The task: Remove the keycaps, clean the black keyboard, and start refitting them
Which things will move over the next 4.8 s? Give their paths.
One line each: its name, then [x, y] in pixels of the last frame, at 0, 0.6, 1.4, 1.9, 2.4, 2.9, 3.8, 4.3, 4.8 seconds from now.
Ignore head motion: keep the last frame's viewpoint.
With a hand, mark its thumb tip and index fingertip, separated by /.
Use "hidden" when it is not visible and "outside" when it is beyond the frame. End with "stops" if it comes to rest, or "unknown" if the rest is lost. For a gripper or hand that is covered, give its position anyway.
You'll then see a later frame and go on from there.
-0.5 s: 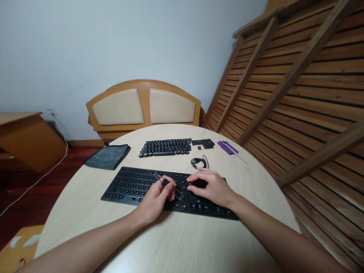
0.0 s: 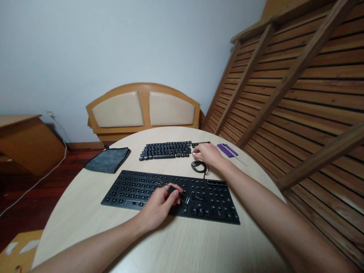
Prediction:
black keyboard base: [170, 195] [170, 195] [170, 195] [165, 195] [162, 196] stops
left hand: [179, 189]/[183, 193] [179, 189]/[183, 192] [179, 189]/[184, 191] [177, 195]/[179, 198] [179, 197]/[180, 203] [177, 194]/[180, 200] [179, 189]/[183, 192] stops
right hand: [194, 155]/[194, 153] [192, 155]/[193, 151] [189, 171]/[190, 169] [199, 226]/[182, 186] [189, 221]/[182, 202] [186, 218]/[188, 211] [203, 157]/[203, 155] [198, 155]/[197, 153] [199, 155]/[197, 151]

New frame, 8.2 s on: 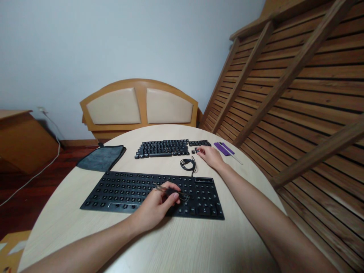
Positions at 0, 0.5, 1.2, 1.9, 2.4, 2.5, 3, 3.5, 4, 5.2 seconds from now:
black keyboard base: [154, 195] [154, 195] [154, 195] [147, 193] stops
wire keycap puller: [171, 193] [170, 192] [170, 195] [167, 194] [167, 199] [168, 200] [164, 192] [168, 191] stops
small black keycap: hidden hidden hidden hidden hidden hidden [183, 205] [204, 157] [202, 152] [200, 151]
left hand: [178, 193]/[180, 191] [178, 192]/[180, 190] [178, 196]/[181, 198] [175, 198]/[176, 199] [174, 202]/[175, 203] [176, 202]/[177, 205] [176, 189]/[173, 194] [177, 190]/[178, 193] [177, 190]/[178, 194] [179, 191]/[180, 195]
right hand: [198, 153]/[197, 151] [200, 154]/[198, 150] [199, 232]/[179, 192] [183, 221]/[184, 206] [182, 219]/[184, 208] [182, 220]/[184, 208] [184, 213]/[187, 205] [203, 159]/[203, 157] [201, 154]/[201, 151] [202, 153]/[200, 150]

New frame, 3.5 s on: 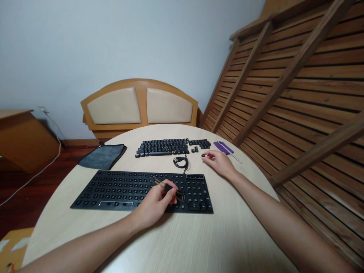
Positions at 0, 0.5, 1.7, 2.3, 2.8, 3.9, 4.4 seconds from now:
wire keycap puller: [168, 188] [169, 189] [170, 189] [173, 195] [179, 190] [179, 187] [179, 185]
wide black keycap: hidden hidden hidden hidden hidden [206, 162] [209, 150]
left hand: [177, 188]/[177, 190] [177, 188]/[178, 191] [179, 189]/[180, 192] [182, 194]/[182, 197] [188, 192]/[187, 201] [187, 187]/[190, 190] [185, 186]/[188, 187]
right hand: [203, 158]/[202, 156] [201, 153]/[201, 150] [202, 152]/[200, 149] [200, 158]/[201, 159] [193, 218]/[191, 200] [203, 165]/[205, 163] [206, 153]/[205, 151]

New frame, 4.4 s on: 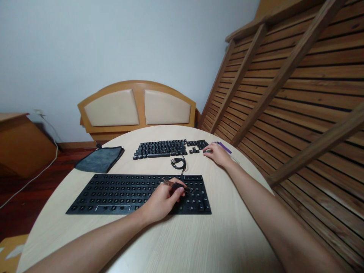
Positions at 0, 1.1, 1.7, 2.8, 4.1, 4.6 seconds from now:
wire keycap puller: [177, 187] [178, 190] [184, 193] [187, 196] [186, 190] [187, 191]
small black keycap: hidden hidden hidden [199, 208] [212, 153] [209, 150]
left hand: [183, 187]/[186, 188] [185, 193]/[187, 191] [192, 195]/[194, 196] [195, 201]/[195, 205] [194, 190]/[197, 195] [194, 192]/[198, 196]
right hand: [204, 154]/[203, 151] [202, 153]/[201, 151] [203, 218]/[200, 205] [200, 214]/[200, 206] [210, 155]/[210, 153] [210, 152]/[208, 149]

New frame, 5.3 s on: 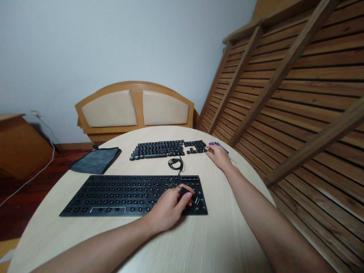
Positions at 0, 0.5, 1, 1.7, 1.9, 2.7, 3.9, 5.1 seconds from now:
wire keycap puller: [184, 192] [184, 189] [188, 180] [188, 183] [189, 183] [189, 183] [189, 185] [186, 180]
left hand: [190, 192]/[194, 196] [190, 189]/[193, 193] [195, 183]/[198, 189] [196, 188]/[195, 187] [196, 189]/[196, 191] [202, 188]/[197, 189] [197, 189]/[197, 191] [195, 180]/[194, 183]
right hand: [207, 152]/[205, 148] [204, 167]/[203, 168] [201, 215]/[202, 198] [201, 215]/[202, 200] [201, 215]/[201, 199] [201, 217]/[203, 201] [201, 215]/[201, 201] [208, 176]/[204, 175]

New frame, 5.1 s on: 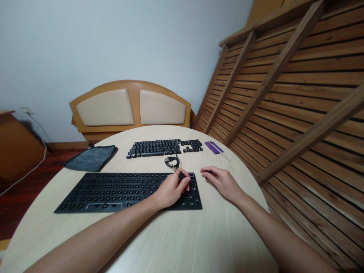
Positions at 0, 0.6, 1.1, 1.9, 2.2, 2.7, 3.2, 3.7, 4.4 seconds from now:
black keyboard base: [133, 192] [133, 192] [133, 192] [133, 192] [133, 192] [133, 192] [133, 192] [138, 195] [157, 192]
wire keycap puller: [182, 177] [183, 177] [184, 177] [164, 186] [164, 186] [163, 185] [163, 186] [166, 192] [145, 169]
long black keycap: [204, 174] [210, 151] [211, 150] [209, 152] [208, 150] [204, 147] stops
left hand: [191, 177]/[189, 180] [191, 178]/[191, 181] [192, 179]/[192, 181] [168, 187]/[172, 194] [169, 186]/[173, 193] [169, 186]/[173, 193] [169, 186]/[173, 193] [174, 192]/[178, 195] [152, 167]/[155, 175]
right hand: [203, 173]/[200, 172] [206, 146]/[207, 148] [205, 153]/[207, 149] [208, 156]/[207, 150] [210, 152]/[209, 151] [206, 147]/[205, 147] [206, 145]/[205, 145] [171, 165]/[168, 163] [185, 177]/[186, 175]

